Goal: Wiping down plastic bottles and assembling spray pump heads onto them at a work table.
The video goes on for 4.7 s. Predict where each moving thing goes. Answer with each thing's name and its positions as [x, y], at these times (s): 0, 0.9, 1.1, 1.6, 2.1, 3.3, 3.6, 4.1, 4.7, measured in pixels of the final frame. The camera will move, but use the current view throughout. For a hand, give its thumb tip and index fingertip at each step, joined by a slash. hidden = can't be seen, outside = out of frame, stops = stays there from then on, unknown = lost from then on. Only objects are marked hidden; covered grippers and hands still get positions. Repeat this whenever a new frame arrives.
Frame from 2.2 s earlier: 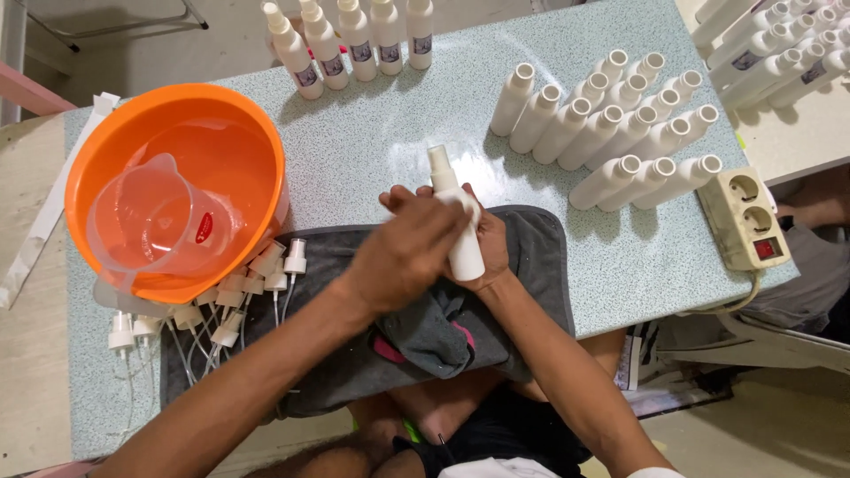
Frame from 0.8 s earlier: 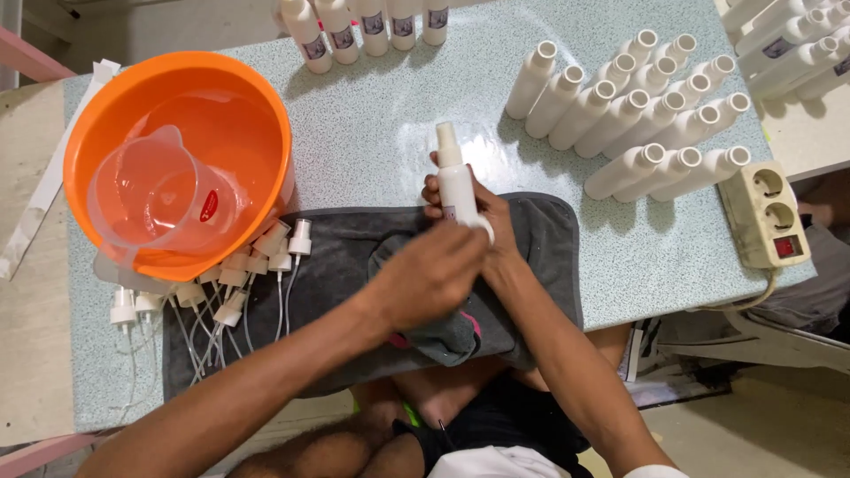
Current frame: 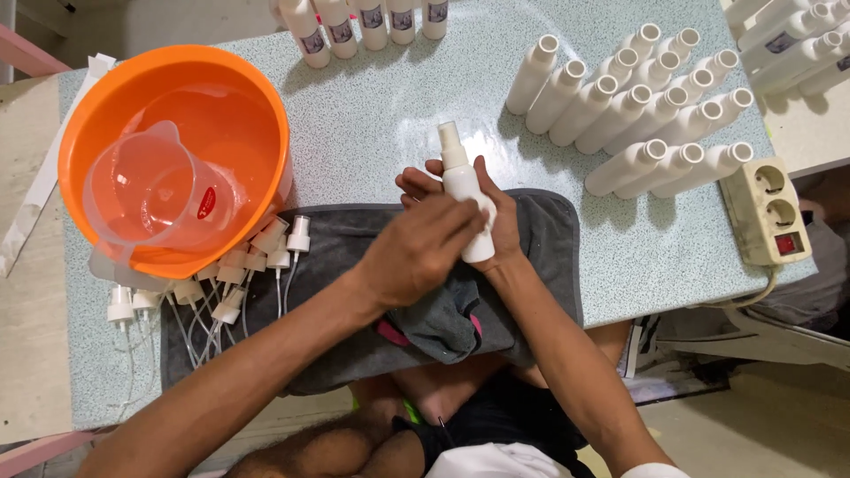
white labeled spray bottle: [465, 197] [466, 185] [466, 191] [475, 187] [463, 186] [478, 187] [477, 182] [476, 176] [462, 179]
crumpled white tissue: [482, 210] [495, 203] [494, 247] [479, 234] [451, 185] [467, 141] [466, 102] [447, 81] [475, 170]
small clear plastic cap: [448, 133] [454, 133] [461, 135] [490, 132] [471, 127] [479, 143] [485, 138] [470, 147] [454, 162]
left hand: [479, 227]/[486, 218] [478, 224]/[493, 212] [490, 268]/[492, 267] [476, 238]/[474, 235] [444, 209]/[456, 186] [512, 171]/[500, 156] [466, 93]/[488, 94] [455, 82]/[468, 53] [497, 176]/[461, 108]
right hand: [484, 162]/[432, 165] [478, 152]/[438, 170] [481, 154]/[443, 166] [482, 153]/[459, 155] [435, 187]/[423, 159] [438, 205]/[437, 195] [442, 192]/[448, 191] [445, 171]/[452, 151] [435, 196]/[445, 168]

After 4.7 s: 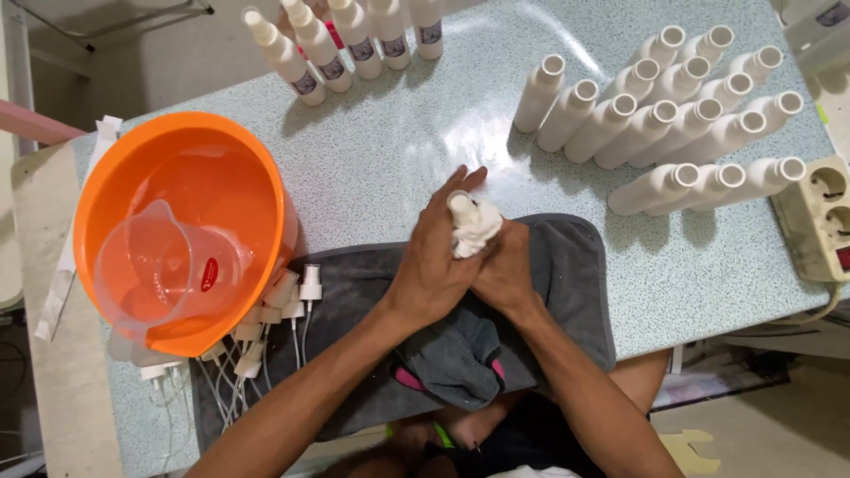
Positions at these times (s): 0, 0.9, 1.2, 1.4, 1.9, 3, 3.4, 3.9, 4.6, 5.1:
white labeled spray bottle: [467, 219] [487, 267] [461, 263] [456, 263] [442, 276] [477, 246] [490, 237] [503, 224] [498, 229] [502, 232]
crumpled white tissue: [475, 228] [396, 209] [415, 213] [422, 210] [417, 218] [427, 222] [400, 202] [409, 229] [424, 259] [414, 249]
small clear plastic cap: [458, 202] [488, 210] [449, 217] hidden hidden [443, 257] [442, 238] [467, 222] [457, 227] [453, 231]
left hand: [501, 232]/[455, 163] [397, 234]/[419, 169] [419, 230]/[435, 228] [456, 231]/[420, 257] [444, 234]/[400, 268] [428, 227]/[453, 269] [396, 229]/[397, 205] [429, 240]/[432, 237] [433, 238]/[441, 230] [429, 242]/[429, 228]
right hand: [441, 240]/[449, 210] [462, 309]/[449, 300] [425, 293]/[420, 283] [425, 293]/[422, 290] [424, 310]/[435, 319] [433, 283]/[441, 236] [428, 258]/[453, 229] [448, 239]/[471, 205] [438, 246]/[461, 209] [449, 237]/[465, 218]

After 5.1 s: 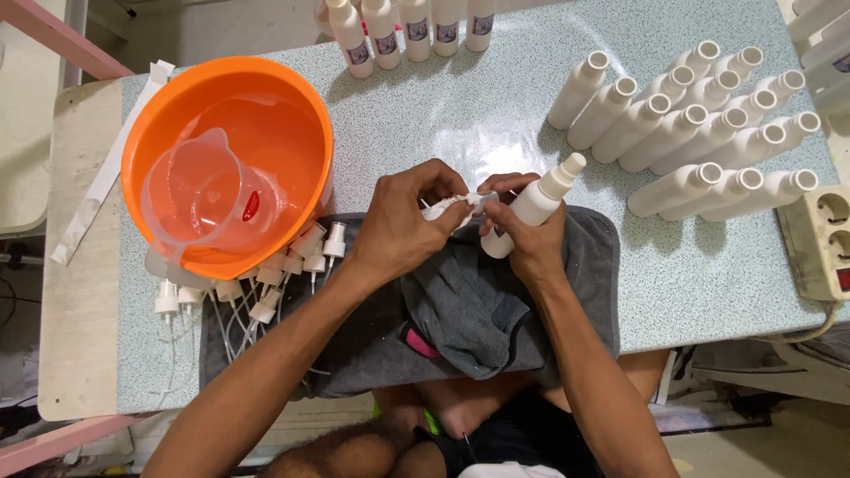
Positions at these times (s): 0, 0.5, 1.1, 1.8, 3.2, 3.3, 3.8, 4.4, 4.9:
white labeled spray bottle: [534, 206] [535, 201] [530, 199] [515, 211] [507, 212] [514, 210] [514, 209] [502, 217] [505, 228]
crumpled white tissue: [452, 207] [455, 206] [444, 207] [436, 206] [454, 215] [461, 210] [454, 212] [462, 224] [424, 237]
small clear plastic cap: [486, 200] [483, 193] [475, 196] [465, 199] [466, 214] [475, 206] [472, 210] [470, 224] [458, 222]
left hand: [467, 202]/[468, 189] [458, 215]/[471, 194] [459, 212]/[453, 185] [443, 201]/[443, 199] [453, 222]/[457, 214] [457, 226]/[466, 193] [457, 218]/[457, 209] [454, 232]/[460, 226] [451, 222]/[437, 223]
right hand: [483, 204]/[499, 190] [494, 189]/[495, 178] [494, 185]/[493, 182] [460, 209]/[477, 192] [469, 195]/[465, 205] [482, 192]/[479, 199] [477, 198]/[474, 206] [468, 205]/[470, 218] [446, 237]/[458, 219]

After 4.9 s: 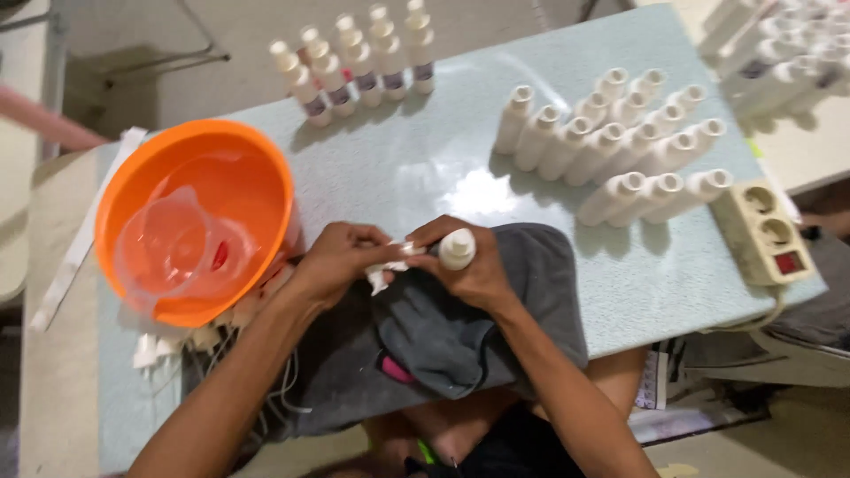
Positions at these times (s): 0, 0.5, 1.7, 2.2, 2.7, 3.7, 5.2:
white labeled spray bottle: [457, 250] [475, 229] [465, 239] [460, 248] [468, 237] [461, 240] hidden
crumpled white tissue: [388, 266] [384, 210] [403, 253] [420, 262] [413, 265] [416, 265] [450, 239]
small clear plastic cap: [413, 248] [427, 225] [422, 238] hidden hidden hidden hidden
left hand: [411, 249]/[399, 251] [386, 208]/[375, 210] [407, 216]/[412, 231] [420, 223]/[423, 266] [423, 225]/[416, 272] [422, 229]/[403, 285] [453, 238]/[464, 202]
right hand: [404, 263]/[413, 245] [419, 236]/[434, 210] [417, 243]/[428, 224] [415, 244]/[426, 231] [420, 246]/[438, 226] [438, 238]/[423, 224] [429, 250]/[436, 261]

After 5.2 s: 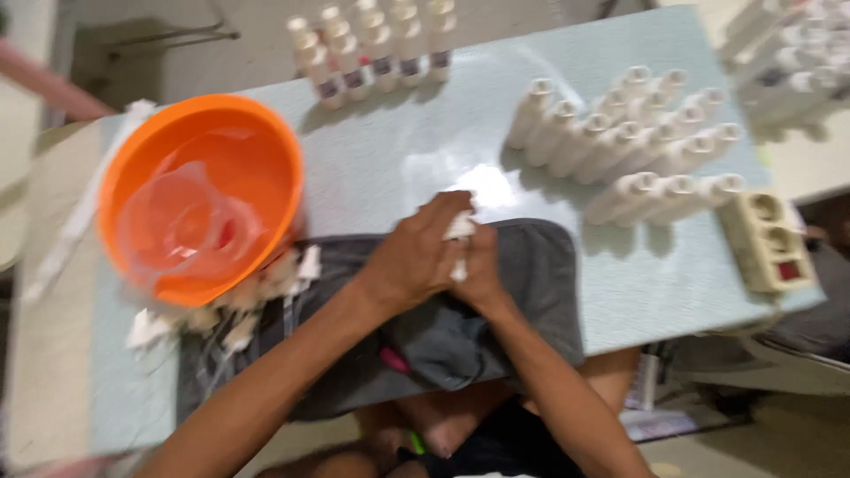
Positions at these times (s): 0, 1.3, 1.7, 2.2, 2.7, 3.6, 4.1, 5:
white labeled spray bottle: hidden [454, 243] [443, 244] [448, 240] [457, 228] [451, 231] [440, 236] [438, 256]
crumpled white tissue: [460, 234] [457, 215] [448, 216] [403, 171] [372, 208] [366, 206] [393, 215] [454, 231]
small clear plastic cap: hidden hidden hidden hidden [428, 227] [407, 196] [426, 215] hidden
left hand: [462, 232]/[475, 197] [475, 218]/[456, 208] [455, 203]/[441, 203] [422, 174]/[423, 190] [405, 207]/[410, 198] [403, 186]/[394, 202] [424, 198]/[401, 216] [466, 174]/[477, 210]
right hand: [434, 244]/[440, 256] [421, 255]/[441, 257] [424, 252]/[436, 254] [414, 247]/[421, 238] [420, 240]/[426, 218] [413, 241]/[422, 221] [411, 240]/[417, 239] [407, 264]/[418, 262]

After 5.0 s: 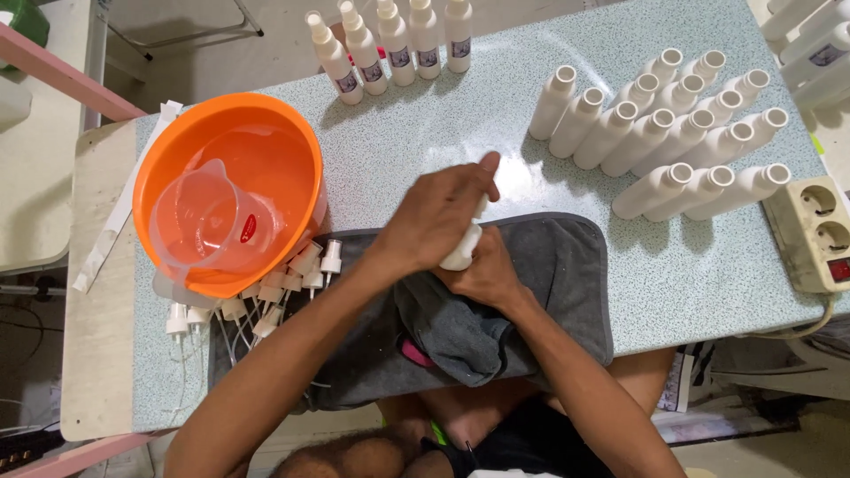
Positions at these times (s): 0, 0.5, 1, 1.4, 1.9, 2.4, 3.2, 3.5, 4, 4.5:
white labeled spray bottle: [458, 250] [456, 249] [453, 248] [450, 247] [465, 246] [476, 246] [462, 247] [463, 246] [479, 229] [510, 231]
crumpled white tissue: [473, 226] [461, 215] [448, 203] [438, 193] [475, 232] hidden hidden [474, 221] [402, 194] [437, 231]
small clear plastic cap: hidden hidden hidden [433, 241] hidden hidden hidden hidden [474, 217] [557, 172]
left hand: [485, 167]/[498, 203] [514, 207]/[480, 218] [495, 216]/[472, 223] [469, 122]/[464, 181] [484, 205]/[504, 202] [486, 195]/[518, 203] [487, 204]/[514, 216] [495, 209]/[514, 215] [415, 173]/[436, 167] [472, 223]/[458, 231]
right hand: [427, 257]/[438, 256] [428, 253]/[439, 263] [423, 258]/[441, 271] [425, 247]/[444, 257] [432, 238]/[436, 232] [441, 264]/[446, 250] [429, 264]/[441, 248] [436, 258]/[440, 247] [436, 235]/[443, 234] [521, 211]/[462, 184]

